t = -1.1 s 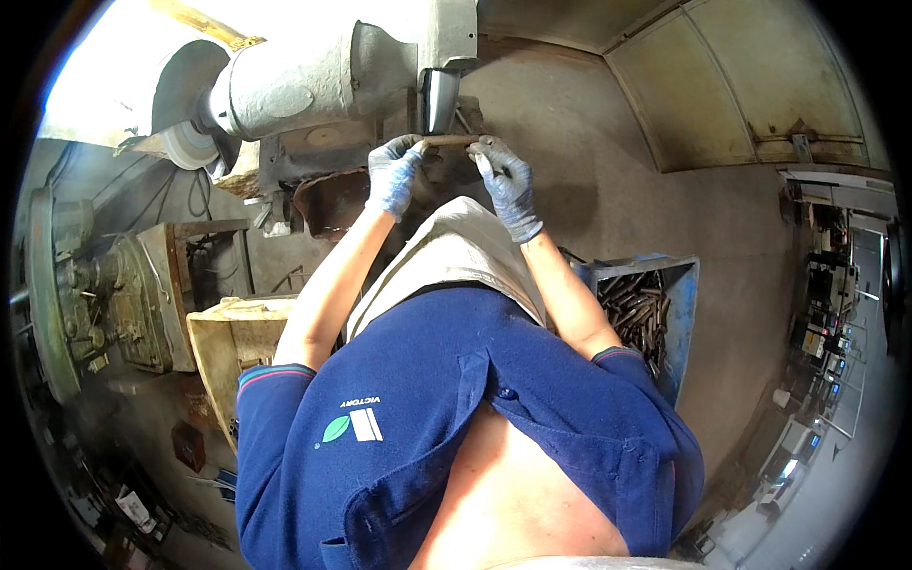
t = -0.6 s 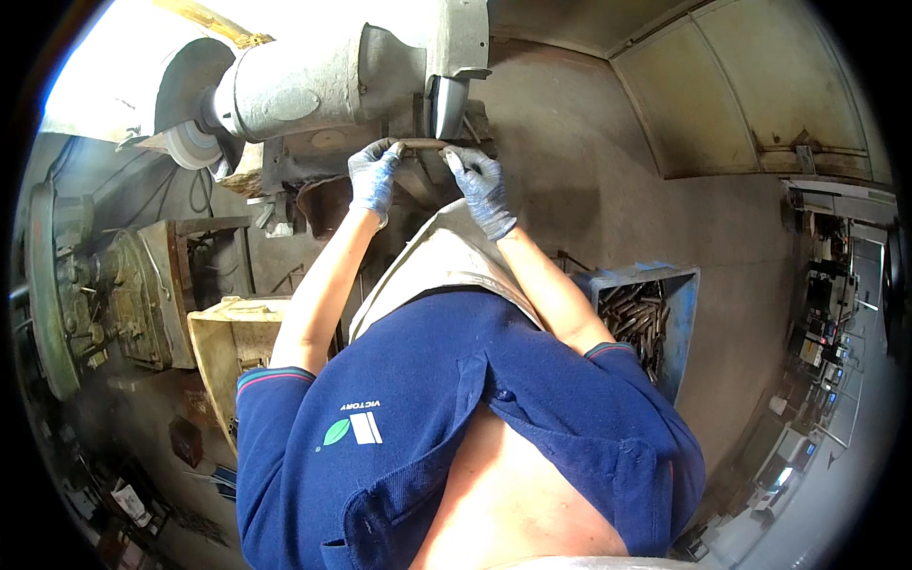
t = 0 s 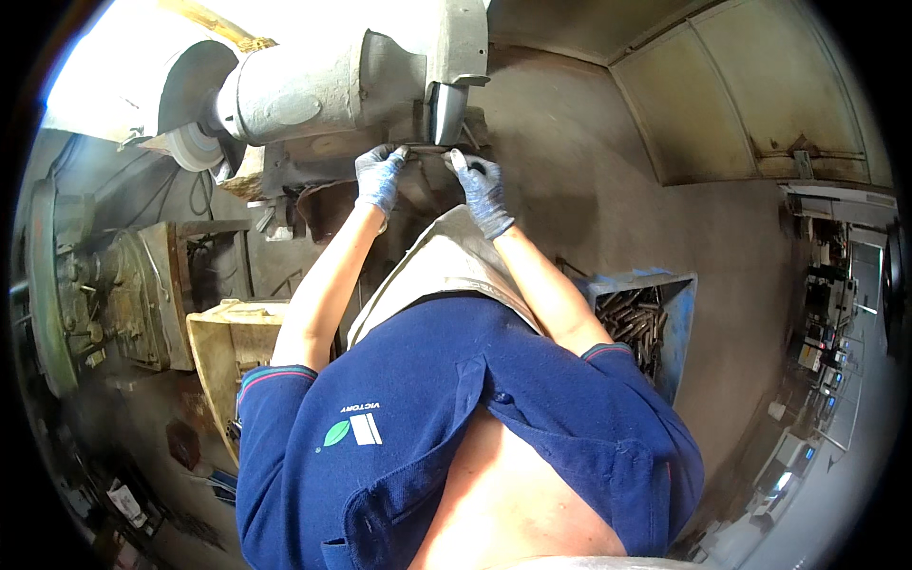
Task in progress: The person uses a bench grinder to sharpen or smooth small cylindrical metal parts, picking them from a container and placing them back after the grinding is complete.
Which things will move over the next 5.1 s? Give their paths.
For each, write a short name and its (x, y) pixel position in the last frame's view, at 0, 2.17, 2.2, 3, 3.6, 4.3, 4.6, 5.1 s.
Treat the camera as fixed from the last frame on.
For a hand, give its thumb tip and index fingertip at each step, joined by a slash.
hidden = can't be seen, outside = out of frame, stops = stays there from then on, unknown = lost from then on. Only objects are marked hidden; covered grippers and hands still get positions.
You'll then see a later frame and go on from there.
small rusty metal tube: hidden hidden hidden hidden (287, 267) (466, 162) (479, 151) (482, 142)
left hand: (407, 149)/(408, 150) (348, 222)/(352, 220) (341, 222)/(346, 218) (283, 301)/(279, 301) (266, 269)/(271, 269) (436, 164)/(438, 162) (451, 153)/(455, 147) (460, 141)/(461, 138)
right hand: (452, 155)/(450, 167) (578, 250)/(569, 249) (571, 245)/(562, 246) (521, 215)/(520, 224) (492, 238)/(488, 230) (486, 190)/(485, 176) (497, 174)/(496, 163) (501, 157)/(499, 156)

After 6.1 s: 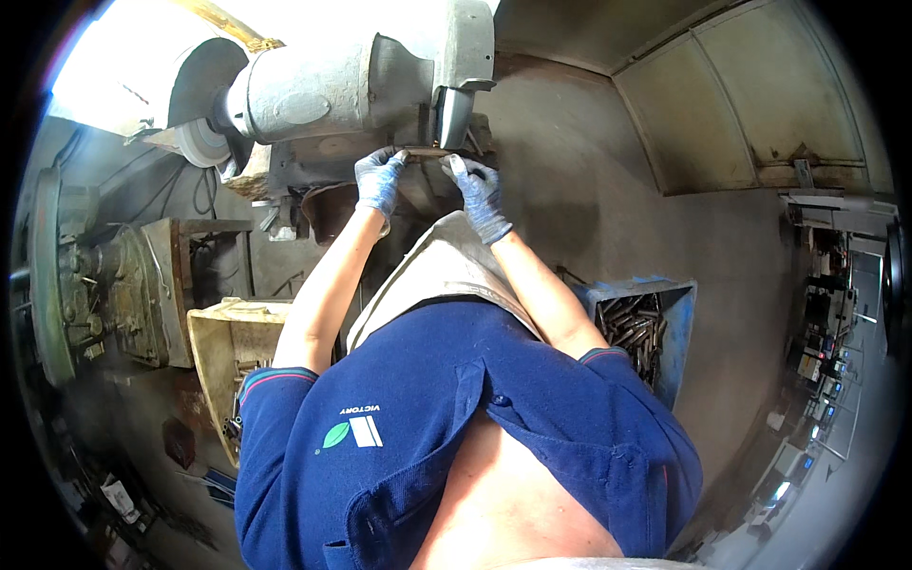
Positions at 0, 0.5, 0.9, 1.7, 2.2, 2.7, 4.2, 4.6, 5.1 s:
small rusty metal tube: (426, 152) (437, 177) (447, 165) (440, 154) (429, 150) (417, 177) (380, 190) (391, 188) (375, 205)
left hand: (405, 153)/(407, 151) (403, 184)/(406, 174) (413, 169)/(417, 166) (420, 151)/(423, 151) (403, 147)/(405, 148) (391, 175)/(397, 176) (348, 196)/(349, 191) (364, 190)/(369, 187) (346, 204)/(349, 200)
right hand: (453, 160)/(446, 164) (457, 218)/(462, 190) (466, 197)/(467, 177) (471, 165)/(465, 164) (461, 154)/(452, 156) (459, 184)/(442, 179) (412, 210)/(403, 198) (412, 215)/(410, 204) (383, 222)/(389, 219)

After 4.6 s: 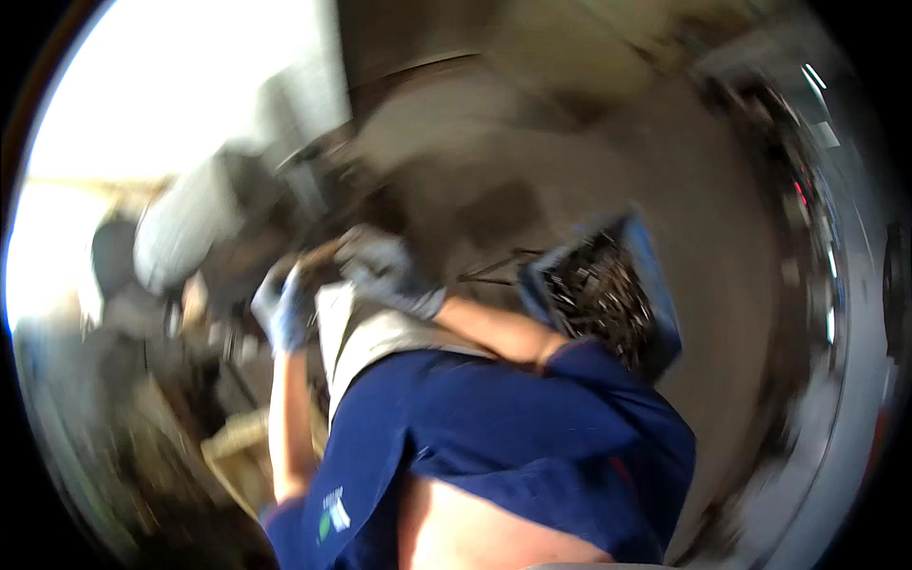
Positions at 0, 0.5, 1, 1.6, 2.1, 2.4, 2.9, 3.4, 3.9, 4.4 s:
small rusty metal tube: (322, 254) (317, 277) (360, 285) (345, 272) (331, 227) (330, 210) (321, 212) (336, 204) (315, 217) (385, 227)
left hand: (299, 267)/(303, 262) (291, 287)/(293, 283) (335, 296)/(340, 296) (327, 294)/(327, 288) (307, 249)/(308, 243) (309, 223)/(311, 220) (306, 220)/(308, 218) (314, 213)/(319, 214) (296, 237)/(296, 232) (344, 256)/(341, 245)
right hand: (350, 269)/(344, 260) (330, 288)/(334, 284) (380, 293)/(378, 292) (376, 281)/(368, 270) (359, 236)/(354, 225) (358, 213)/(352, 208) (347, 209)/(346, 210) (355, 202)/(367, 218) (339, 224)/(338, 218) (408, 263)/(410, 236)

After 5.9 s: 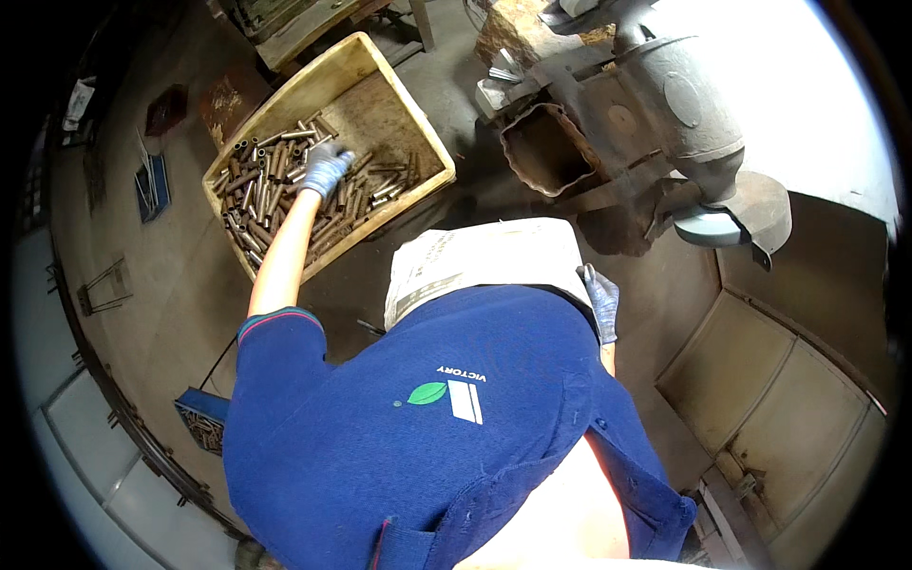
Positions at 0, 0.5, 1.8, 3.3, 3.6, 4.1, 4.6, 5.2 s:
small rusty metal tube: hidden hidden (597, 205) (670, 215) (663, 206) (665, 210) (655, 185) (672, 224)
left hand: (355, 153)/(354, 149) (373, 170)/(373, 164) (576, 186)/(576, 188) (660, 201)/(662, 201) (654, 187)/(656, 187) (656, 189)/(657, 192) (644, 164)/(645, 167) (660, 188)/(655, 193)
right hand: (584, 271)/(578, 271) (583, 285)/(580, 283) (619, 225)/(603, 214) (670, 244)/(673, 240) (669, 236)/(667, 230) (672, 233)/(657, 236) (666, 213)/(655, 207) (654, 260)/(680, 253)

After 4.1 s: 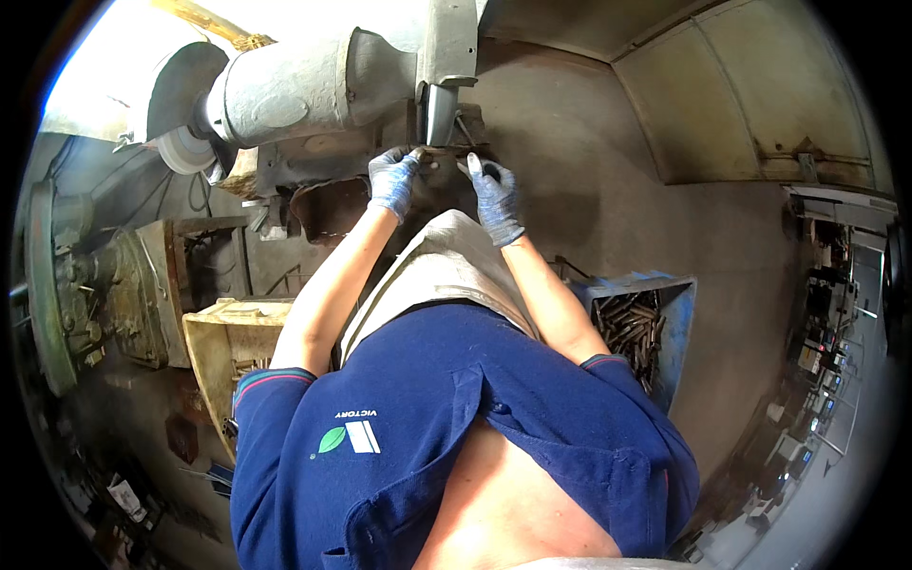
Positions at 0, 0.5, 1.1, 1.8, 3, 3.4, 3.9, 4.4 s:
small rusty metal tube: (445, 151) (417, 147) (426, 183) (435, 164) (444, 150) (429, 146) (417, 158) (429, 175)
left hand: (421, 149)/(425, 148) (395, 146)/(399, 145) (385, 179)/(393, 180) (404, 170)/(408, 166) (419, 148)/(421, 148) (408, 144)/(412, 144) (390, 164)/(392, 159) (395, 186)/(398, 174)
right hand: (469, 158)/(464, 174) (446, 152)/(438, 159) (447, 224)/(455, 193) (466, 185)/(460, 175) (470, 157)/(465, 171) (458, 155)/(451, 161) (444, 176)/(441, 166) (451, 215)/(458, 189)

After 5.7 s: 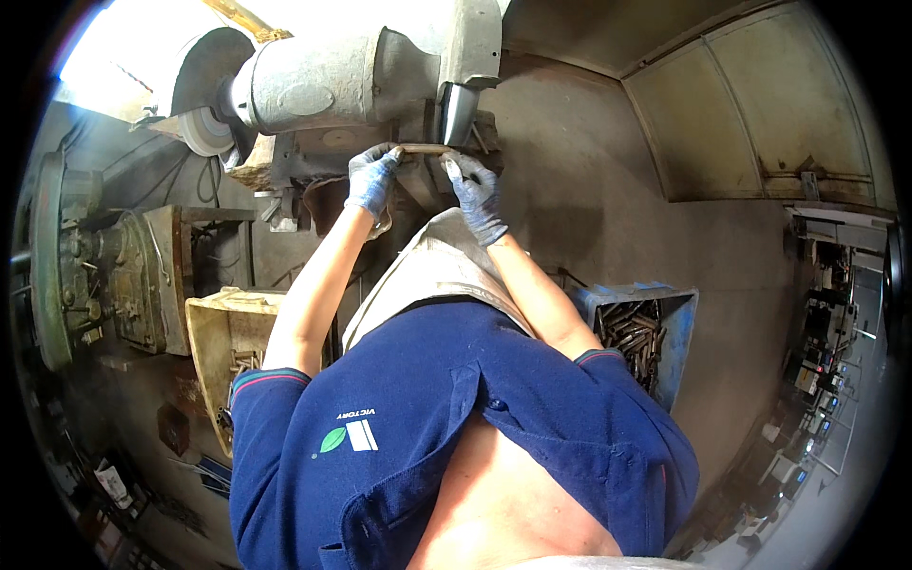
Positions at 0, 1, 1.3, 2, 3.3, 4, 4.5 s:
small rusty metal tube: (425, 148) (606, 277) (628, 351) hidden hidden hidden hidden
small shiny metal tube: hidden hidden hidden hidden (299, 251) (449, 208) (489, 210)
left hand: (401, 150)/(404, 148) (446, 229)/(446, 231) (436, 231)/(429, 234) (240, 320)/(239, 315) (270, 259)/(288, 255) (422, 192)/(443, 209) (451, 196)/(459, 203)
right hand: (445, 167)/(446, 159) (588, 302)/(606, 300) (621, 350)/(628, 358) (461, 246)/(460, 258) (427, 254)/(424, 246) (446, 234)/(454, 227) (494, 232)/(499, 239)

